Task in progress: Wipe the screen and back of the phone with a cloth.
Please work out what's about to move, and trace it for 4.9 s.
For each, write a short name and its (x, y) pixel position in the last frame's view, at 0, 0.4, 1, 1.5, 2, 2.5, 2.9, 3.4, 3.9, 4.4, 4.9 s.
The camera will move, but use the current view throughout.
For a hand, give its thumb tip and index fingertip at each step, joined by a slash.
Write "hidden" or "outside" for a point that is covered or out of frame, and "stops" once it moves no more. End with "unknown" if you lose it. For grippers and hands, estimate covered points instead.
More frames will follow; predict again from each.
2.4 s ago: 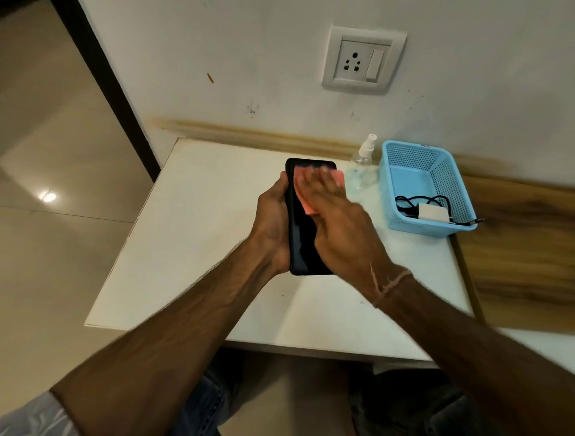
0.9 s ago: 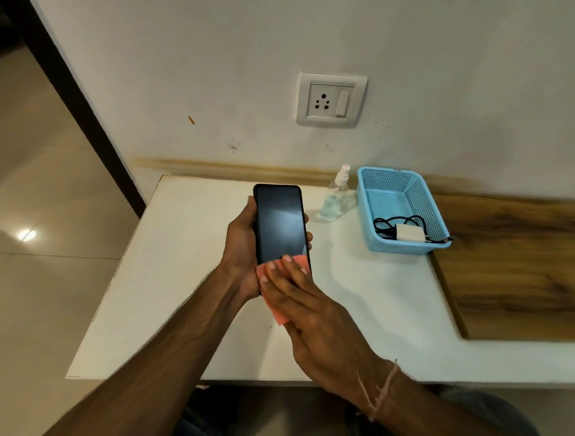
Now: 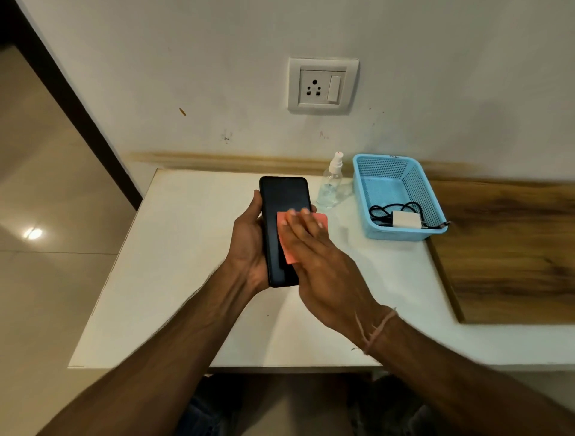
black smartphone: (287, 231) (288, 231) (289, 231) (291, 229) (282, 225) (280, 225) (281, 224) (282, 231) (291, 230) (290, 219) (285, 222)
orange cleaning cloth: (301, 234) (317, 253) (309, 225) (317, 243) (309, 255) (298, 285) (291, 270) (297, 207) (303, 182) (297, 234) (292, 275)
left hand: (263, 191)/(309, 207) (263, 190)/(309, 206) (265, 192)/(311, 205) (258, 190)/(310, 204) (252, 189)/(302, 201) (249, 190)/(299, 199) (251, 188)/(300, 199) (261, 191)/(307, 199) (263, 191)/(308, 193) (257, 190)/(307, 197) (252, 191)/(298, 197)
right hand: (303, 259)/(287, 217) (324, 278)/(304, 238) (307, 250)/(295, 210) (327, 267)/(311, 228) (316, 288)/(297, 245) (308, 311)/(287, 264) (288, 306)/(274, 260) (286, 233)/(284, 193) (291, 197)/(289, 163) (289, 258)/(281, 221) (290, 309)/(277, 263)

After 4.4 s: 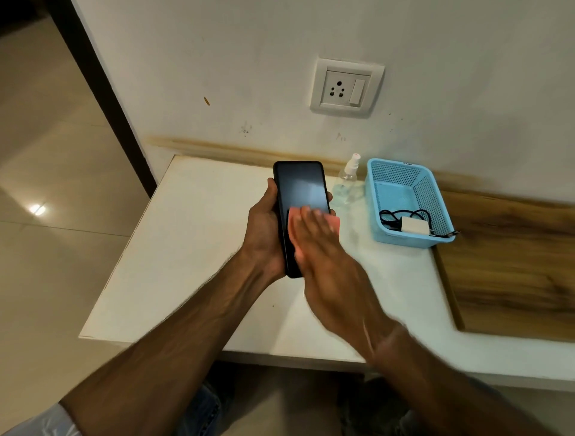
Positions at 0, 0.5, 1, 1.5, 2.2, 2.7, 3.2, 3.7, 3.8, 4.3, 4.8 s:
black smartphone: (304, 214) (299, 217) (305, 221) (303, 223) (297, 211) (297, 228) (307, 228) (301, 219) (305, 225) (304, 221) (302, 219)
orange cleaning cloth: (312, 228) (303, 267) (306, 214) (308, 180) (292, 231) (296, 181) (302, 178) (316, 248) (325, 196) (318, 250) (302, 245)
left hand: (275, 183)/(322, 194) (270, 184)/(313, 194) (280, 185)/(323, 200) (279, 181)/(321, 188) (272, 178)/(318, 189) (278, 178)/(322, 185) (285, 180)/(326, 182) (274, 180)/(321, 189) (281, 181)/(326, 188) (276, 182)/(323, 192) (279, 184)/(324, 194)
right hand: (301, 251)/(297, 215) (298, 300)/(290, 254) (296, 244)/(292, 203) (296, 200)/(295, 167) (287, 261)/(278, 221) (285, 214)/(281, 176) (304, 178)/(302, 149) (312, 258)/(297, 219) (312, 207)/(307, 173) (313, 264)/(301, 227) (286, 270)/(277, 230)

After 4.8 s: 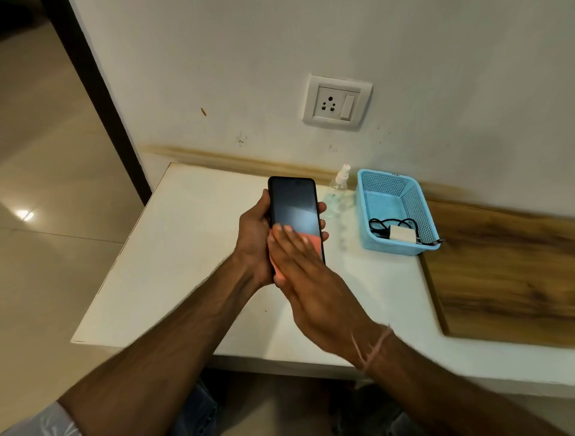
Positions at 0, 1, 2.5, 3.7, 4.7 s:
black smartphone: (296, 227) (296, 233) (305, 238) (307, 239) (284, 222)
orange cleaning cloth: (295, 251) (312, 206) (319, 191) (315, 194) (293, 246)
left hand: (274, 192)/(317, 203) (275, 190)/(318, 196) (287, 194)/(324, 203) (283, 195)/(320, 208) (260, 188)/(304, 194)
right hand: (279, 275)/(271, 236) (294, 225)/(296, 189) (298, 208)/(303, 174) (321, 210)/(307, 191) (302, 262)/(287, 254)

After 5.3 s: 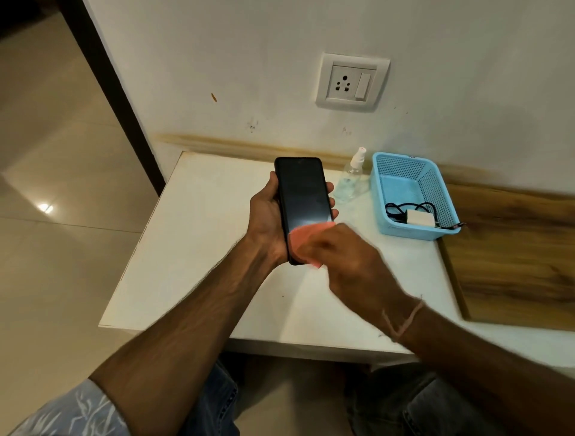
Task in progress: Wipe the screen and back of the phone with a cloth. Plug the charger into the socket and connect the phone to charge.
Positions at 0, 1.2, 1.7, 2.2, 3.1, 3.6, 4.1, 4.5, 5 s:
black smartphone: (305, 209) (316, 216) (317, 218) (318, 220) (362, 189) (368, 190) (359, 195) (319, 211) (313, 221)
orange cleaning cloth: (309, 241) (307, 211) (354, 232) (350, 215) hidden hidden hidden (359, 217) (359, 217)
left hand: (280, 173)/(325, 182) (294, 176)/(335, 193) (282, 181)/(325, 193) (282, 186)/(324, 197) (303, 160)/(346, 175) (304, 160)/(355, 175) (305, 162)/(347, 178) (277, 182)/(307, 196) (281, 199)/(288, 202)
right hand: (331, 243)/(312, 234) (312, 226)/(300, 215) (371, 247)/(353, 230) (346, 232)/(339, 214) (374, 189)/(360, 165) unknown

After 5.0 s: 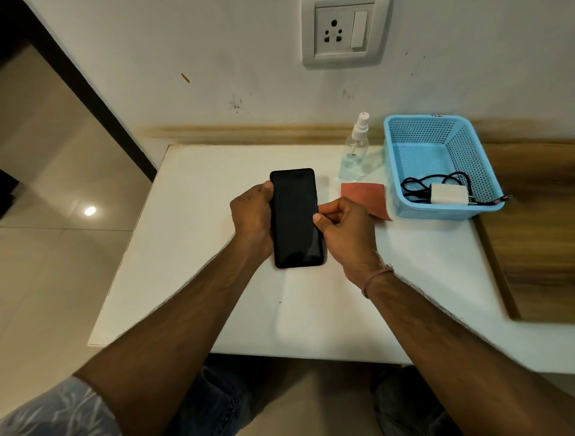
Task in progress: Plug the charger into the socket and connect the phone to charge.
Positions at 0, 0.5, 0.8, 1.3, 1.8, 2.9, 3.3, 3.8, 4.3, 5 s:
black smartphone: (296, 218) (297, 226) (297, 226) (296, 226) stops
white charger with black cable: (448, 194) (448, 194) (448, 194) (448, 194) (448, 194) (462, 153) (480, 57) outside outside (275, 40)
left hand: (273, 188)/(281, 191) (268, 196)/(273, 201) (269, 196)/(273, 196) (273, 192)/(267, 191) (438, 182)/(436, 166) (452, 168)/(452, 144) (471, 92)/(458, 53) outside outside (272, 91)/(271, 61)
right hand: (317, 213)/(320, 211) (315, 218)/(319, 213) (314, 218)/(320, 212) (319, 228)/(323, 215) (470, 168)/(464, 155) (473, 183)/(482, 146) (438, 191)/(442, 133) (470, 131)/(470, 146) outside/(541, 64) outside/(568, 54)

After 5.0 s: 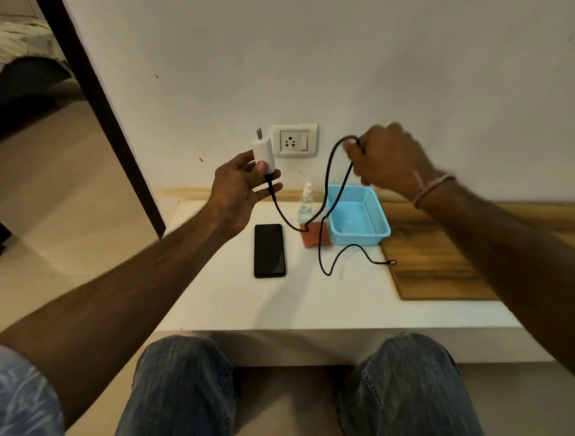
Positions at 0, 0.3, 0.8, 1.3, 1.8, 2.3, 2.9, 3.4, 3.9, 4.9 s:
white charger with black cable: (264, 156) (262, 183) (279, 194) (289, 195) (290, 159) (291, 152) stops
left hand: (262, 173)/(261, 161) (263, 194)/(260, 180) (287, 205)/(278, 195) (293, 198)/(284, 197) (282, 174)/(275, 158) (285, 165)/(277, 150) (284, 159)/(276, 149) (284, 172)/(271, 159) (245, 266)/(287, 247) (276, 260)/(267, 222)
right hand: (346, 144)/(359, 166) (329, 221)/(331, 221) (359, 249)/(359, 247) (289, 217)/(300, 188) (292, 173)/(301, 158) (294, 163)/(302, 151) (295, 158)/(303, 150) (309, 162)/(315, 151) (363, 260)/(360, 250) (322, 240)/(317, 240)

